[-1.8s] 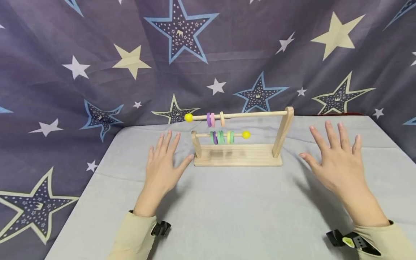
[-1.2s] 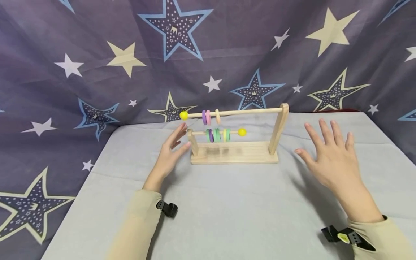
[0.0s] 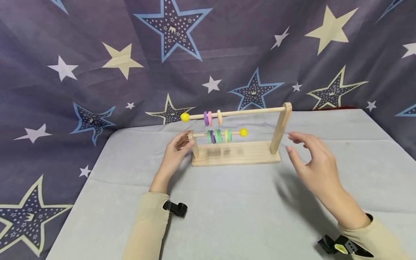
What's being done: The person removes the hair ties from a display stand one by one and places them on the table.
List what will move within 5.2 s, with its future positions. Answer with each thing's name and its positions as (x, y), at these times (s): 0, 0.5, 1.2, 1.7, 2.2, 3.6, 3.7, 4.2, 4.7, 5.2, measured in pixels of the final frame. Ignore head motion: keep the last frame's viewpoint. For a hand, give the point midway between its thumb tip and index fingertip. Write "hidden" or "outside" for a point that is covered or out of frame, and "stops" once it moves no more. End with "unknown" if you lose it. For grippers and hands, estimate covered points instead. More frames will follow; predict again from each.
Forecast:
mint green hair tie: (229, 136) (229, 136) (229, 136) (229, 136) (229, 137) (240, 134) (241, 134) (245, 134) (252, 131) (254, 136)
right hand: (283, 140) (255, 140) (235, 139) (227, 142) (226, 143) (235, 139) (237, 139) (242, 139) (248, 137) (249, 142)

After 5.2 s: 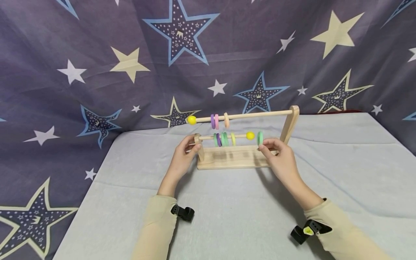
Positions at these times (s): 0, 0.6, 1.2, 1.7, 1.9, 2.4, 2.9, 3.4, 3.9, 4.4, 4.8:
mint green hair tie: (260, 139) (251, 150) (237, 158) (220, 163) (217, 166) (215, 175) (212, 177) (210, 183) stops
right hand: (255, 145) (249, 157) (235, 163) (219, 167) (215, 170) (214, 178) (211, 180) (209, 185) (210, 179) (225, 162) (235, 149)

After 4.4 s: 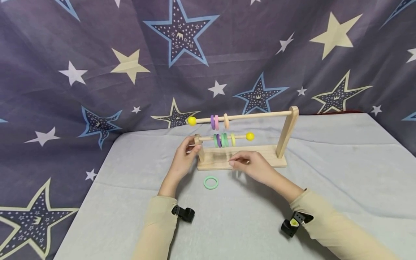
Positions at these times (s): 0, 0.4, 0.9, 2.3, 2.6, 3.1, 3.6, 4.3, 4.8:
yellow hair tie: (233, 140) (233, 140) (233, 140) (232, 140) (232, 140) (233, 139) (236, 139) (246, 138) (253, 135)
right hand: (225, 162) (234, 150) (230, 146) (226, 146) (226, 148) (229, 145) (234, 144) (245, 143) (251, 141)

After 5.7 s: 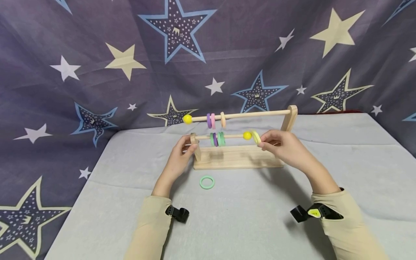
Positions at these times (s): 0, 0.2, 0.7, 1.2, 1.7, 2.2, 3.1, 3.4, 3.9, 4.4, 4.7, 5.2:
yellow hair tie: (256, 137) (256, 139) (252, 149) (239, 162) (231, 174) (229, 178) (227, 182) stops
right hand: (254, 144) (254, 147) (251, 155) (239, 166) (231, 178) (229, 181) (227, 185) (227, 181) (225, 169) (226, 157) (228, 152) (225, 145)

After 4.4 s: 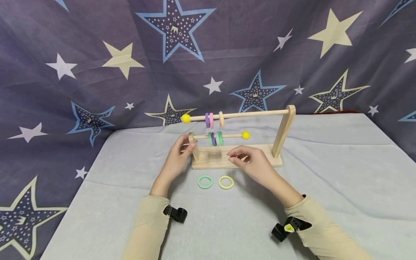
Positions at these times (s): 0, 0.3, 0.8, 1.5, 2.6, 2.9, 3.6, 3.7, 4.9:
mint green hair tie: (221, 138) (221, 138) (221, 138) (221, 138) (226, 138) (228, 138) (234, 138) (236, 137) (247, 135)
right hand: (224, 157) (226, 151) (223, 145) (217, 145) (222, 144) (225, 144) (232, 142) (234, 142) (243, 140)

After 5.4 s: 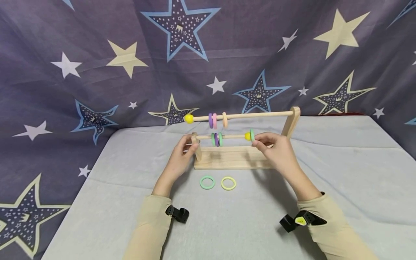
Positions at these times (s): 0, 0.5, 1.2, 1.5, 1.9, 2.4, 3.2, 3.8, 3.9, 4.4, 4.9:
mint green hair tie: (252, 136) (254, 136) (255, 139) (256, 140) (256, 143) (253, 148) (250, 156) (248, 170) (248, 171) (247, 176) (246, 179)
right hand: (249, 140) (251, 141) (253, 145) (253, 146) (254, 149) (251, 153) (248, 162) (247, 173) (247, 175) (246, 179) (244, 182)

